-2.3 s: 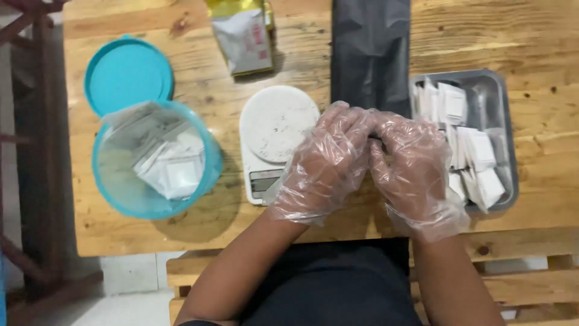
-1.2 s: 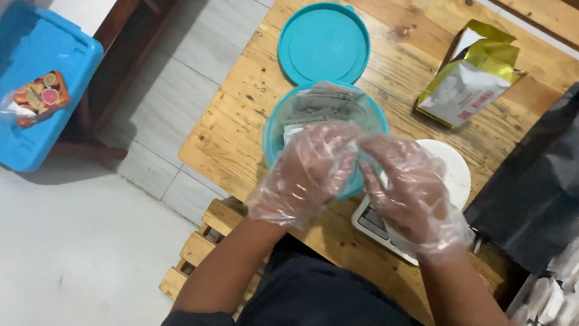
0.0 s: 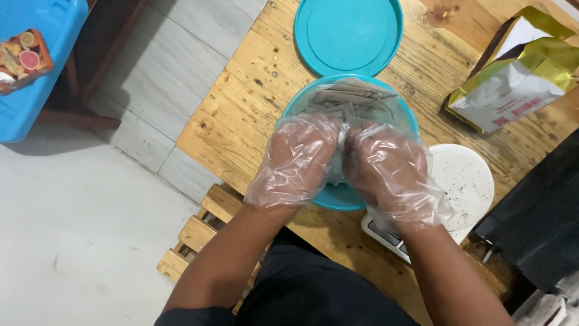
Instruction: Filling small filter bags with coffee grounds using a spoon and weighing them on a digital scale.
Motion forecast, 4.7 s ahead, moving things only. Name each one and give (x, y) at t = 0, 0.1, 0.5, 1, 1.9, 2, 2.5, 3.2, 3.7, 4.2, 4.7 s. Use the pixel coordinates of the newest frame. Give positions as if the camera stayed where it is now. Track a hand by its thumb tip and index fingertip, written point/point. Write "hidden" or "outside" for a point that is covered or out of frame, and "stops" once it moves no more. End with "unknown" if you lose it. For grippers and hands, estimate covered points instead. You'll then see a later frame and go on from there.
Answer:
white paper filter bag: (343, 140) (345, 137) (350, 135) (351, 133) (347, 140) (348, 140) (349, 143) (353, 149) (350, 144) stops
left hand: (335, 134)/(330, 136) (324, 132)/(323, 135) (343, 146)/(331, 120) (346, 159)/(338, 126) (350, 156)/(337, 123) (345, 155)/(340, 109) (341, 152)/(343, 115) (344, 151)/(350, 116) (326, 142)/(344, 115) (339, 143)/(343, 110) (330, 140)/(343, 112)
right hand: (348, 156)/(355, 156) (345, 156)/(356, 158) (361, 141)/(373, 143) (362, 141)/(371, 145) (354, 147)/(349, 123) (358, 149)/(352, 118) (353, 149)/(350, 114) (354, 149)/(360, 124) (357, 150)/(359, 122) (359, 153)/(369, 120) (359, 156)/(375, 128)

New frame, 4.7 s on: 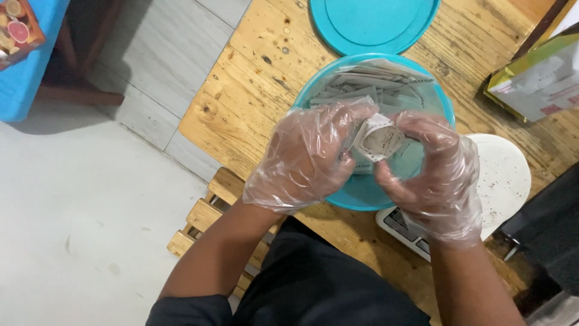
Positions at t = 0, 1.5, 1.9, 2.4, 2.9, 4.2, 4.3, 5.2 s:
white paper filter bag: (378, 139) outside (515, 272) (510, 283) (524, 296) (547, 295) (540, 290) (530, 314)
long metal spoon: (511, 252) (511, 252) (511, 252) (511, 252) hidden (510, 271) (513, 273) (515, 289)
left hand: (351, 137)/(369, 107) (564, 250)/outside (500, 269)/(541, 257) (483, 260)/(520, 284) (507, 271)/(544, 294) (520, 278)/(568, 286) (514, 268)/(558, 283) (515, 306)/(542, 300)
right hand: (383, 155)/(407, 125) (564, 267)/outside (494, 278)/(540, 266) (522, 272)/(529, 271) (495, 255)/(492, 266) (519, 259)/(515, 258) (517, 255)/(512, 253) (512, 316)/(511, 320)

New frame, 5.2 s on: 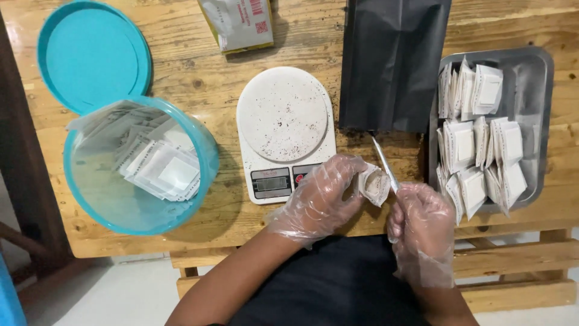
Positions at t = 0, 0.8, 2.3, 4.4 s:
white paper filter bag: (375, 185) (350, 179) (318, 144) (337, 169)
long metal spoon: (385, 165) (391, 187) (376, 181) (467, 189)
left hand: (366, 187)/(368, 167) (342, 180)/(340, 161) (308, 152)/(302, 130) (322, 173)/(321, 153)
right hand: (398, 189)/(396, 194) (419, 219)/(411, 224) (415, 222)/(408, 223) (493, 185)/(483, 187)

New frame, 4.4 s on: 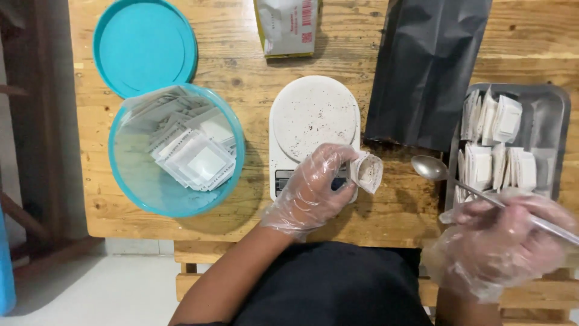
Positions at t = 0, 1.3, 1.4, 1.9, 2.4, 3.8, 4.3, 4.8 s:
white paper filter bag: (367, 172) (390, 152) (391, 153) (389, 155) (374, 173) (351, 155) (370, 157) (373, 145)
long metal spoon: (493, 200) (419, 173) (417, 172) (426, 166) (427, 187) (437, 216) (434, 188) (419, 163)
left hand: (351, 175)/(354, 155) (371, 157)/(380, 140) (374, 157)/(382, 139) (375, 163)/(380, 140) (357, 176)/(366, 159) (337, 160)/(337, 142) (355, 163)/(360, 140) (360, 155)/(366, 129)
right hand: (516, 200)/(506, 202) (415, 161)/(413, 153) (413, 161)/(410, 154) (432, 165)/(424, 160) (445, 190)/(436, 190) (453, 239)/(445, 233) (433, 179)/(425, 168) (418, 159)/(416, 136)

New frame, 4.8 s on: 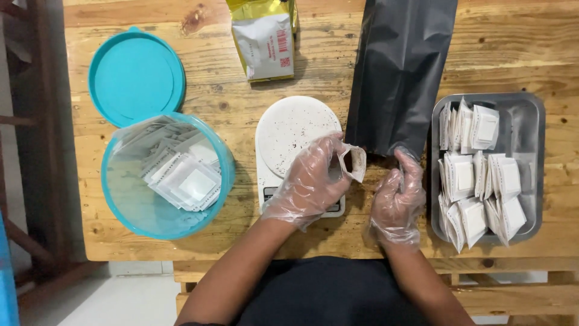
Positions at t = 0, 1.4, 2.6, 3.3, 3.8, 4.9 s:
white paper filter bag: (353, 162) (353, 167) (298, 142) (300, 152) (332, 150) (320, 146)
long metal spoon: (401, 177) (398, 181) (346, 167) (324, 179) (411, 208) (384, 176)
left hand: (341, 172)/(345, 148) (336, 175)/(343, 154) (285, 156)/(279, 133) (290, 162)/(284, 143) (317, 162)/(319, 140) (303, 158)/(309, 133)
right hand: (399, 173)/(397, 151) (409, 189)/(398, 178) (369, 186)/(353, 179) (345, 223)/(332, 211) (423, 229)/(415, 226) (381, 168)/(376, 154)

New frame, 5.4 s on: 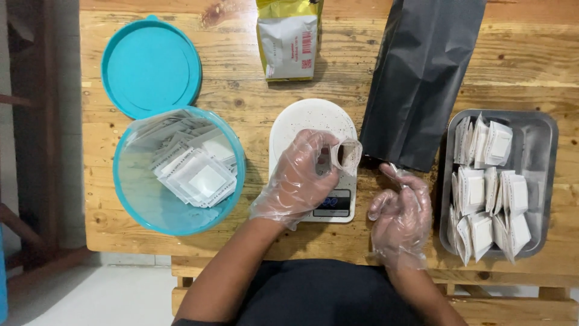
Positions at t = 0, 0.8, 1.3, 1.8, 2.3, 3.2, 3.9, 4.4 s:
white paper filter bag: (346, 157) (355, 167) (363, 161) (367, 163) (373, 192) (405, 182) (355, 183) (369, 172)
long metal spoon: (396, 174) (400, 195) (412, 199) (393, 192) (404, 195) (442, 218) (423, 230) (419, 185)
left hand: (328, 164)/(338, 138) (342, 173)/(346, 154) (343, 169)/(354, 143) (356, 169)/(359, 148) (363, 197)/(364, 175) (388, 186)/(397, 167) (344, 187)/(344, 170) (351, 174)/(359, 156)
right hand: (406, 188)/(399, 180) (425, 225)/(417, 223) (411, 200)/(404, 193) (403, 206)/(393, 204) (426, 224)/(419, 224) (470, 266)/(453, 258) (426, 274)/(424, 275) (421, 204)/(408, 207)

